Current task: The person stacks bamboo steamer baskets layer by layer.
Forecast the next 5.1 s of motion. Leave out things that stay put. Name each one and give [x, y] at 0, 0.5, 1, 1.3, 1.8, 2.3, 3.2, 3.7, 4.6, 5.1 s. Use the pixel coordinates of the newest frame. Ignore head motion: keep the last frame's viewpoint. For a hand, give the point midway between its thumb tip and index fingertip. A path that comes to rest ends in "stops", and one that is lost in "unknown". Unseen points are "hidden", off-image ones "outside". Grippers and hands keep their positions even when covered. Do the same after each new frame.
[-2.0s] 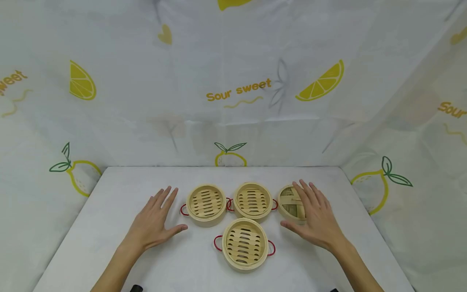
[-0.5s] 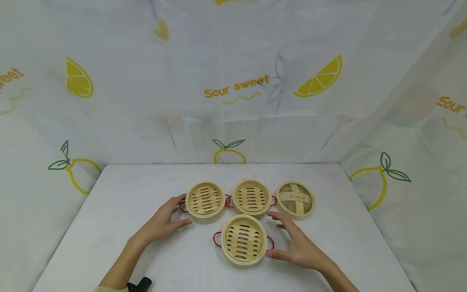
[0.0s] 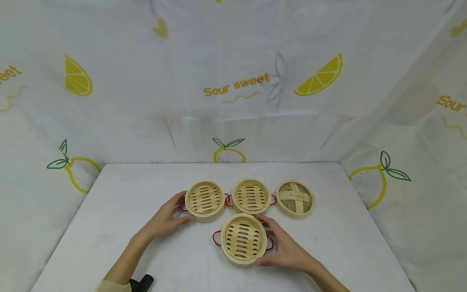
bamboo steamer basket with red handles: [244, 238] [244, 238] [243, 238] [243, 238] [242, 239] [241, 236] [233, 221] [229, 217] [223, 209] [219, 204]
right hand: [260, 238] [256, 240] [253, 241] [252, 240] [251, 240] [251, 236] [243, 223] [239, 219] [234, 210] [229, 205]

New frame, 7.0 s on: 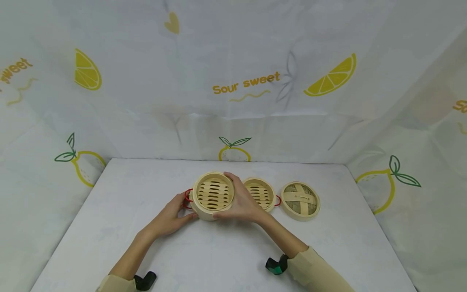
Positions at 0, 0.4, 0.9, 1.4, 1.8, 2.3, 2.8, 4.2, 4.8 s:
right hand: [224, 194] [221, 192] [220, 190] [218, 190] [217, 189] [217, 189] [217, 190] [222, 190] [235, 190]

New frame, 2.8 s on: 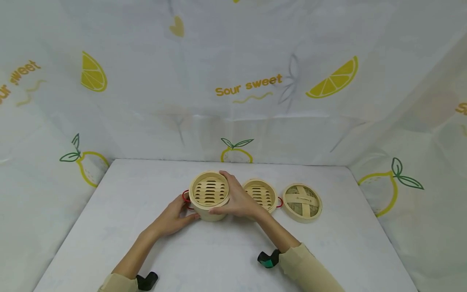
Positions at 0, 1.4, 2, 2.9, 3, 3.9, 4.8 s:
right hand: [219, 191] [224, 191] [237, 191] [258, 192] [259, 192] [264, 199] [263, 198]

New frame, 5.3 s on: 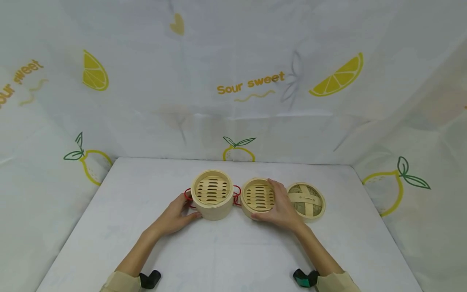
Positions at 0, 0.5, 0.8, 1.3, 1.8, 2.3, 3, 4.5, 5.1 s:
bamboo steamer basket with red handles: [260, 198] [264, 197] [266, 197] [269, 196] [270, 194] [269, 193] [267, 189] [256, 188] [249, 185]
right hand: [266, 197] [271, 196] [273, 197] [276, 196] [278, 194] [276, 192] [274, 190] [263, 190] [258, 188]

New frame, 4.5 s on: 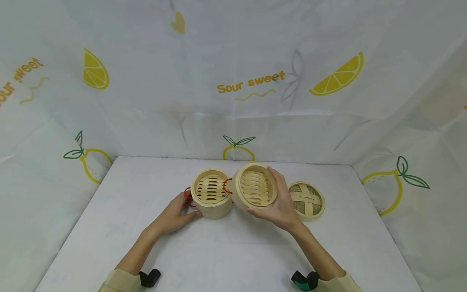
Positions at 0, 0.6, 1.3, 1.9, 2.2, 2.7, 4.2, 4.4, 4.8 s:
bamboo steamer basket with red handles: [256, 187] [249, 184] [242, 183] [236, 181] [232, 179] [228, 178] [214, 180] stops
right hand: [263, 189] [258, 187] [250, 186] [244, 184] [240, 182] [236, 181] [220, 181] stops

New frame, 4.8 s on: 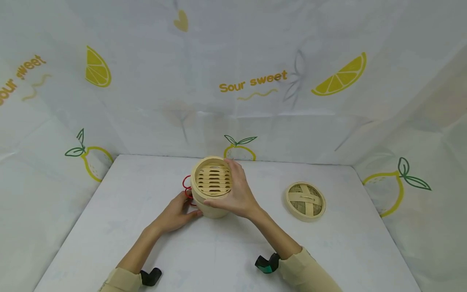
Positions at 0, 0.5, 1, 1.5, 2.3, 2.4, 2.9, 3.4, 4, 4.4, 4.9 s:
right hand: [219, 181] [217, 181] [217, 180] [217, 180] [218, 180] [218, 180] [222, 182] [231, 186] [249, 190] [267, 192] [288, 194]

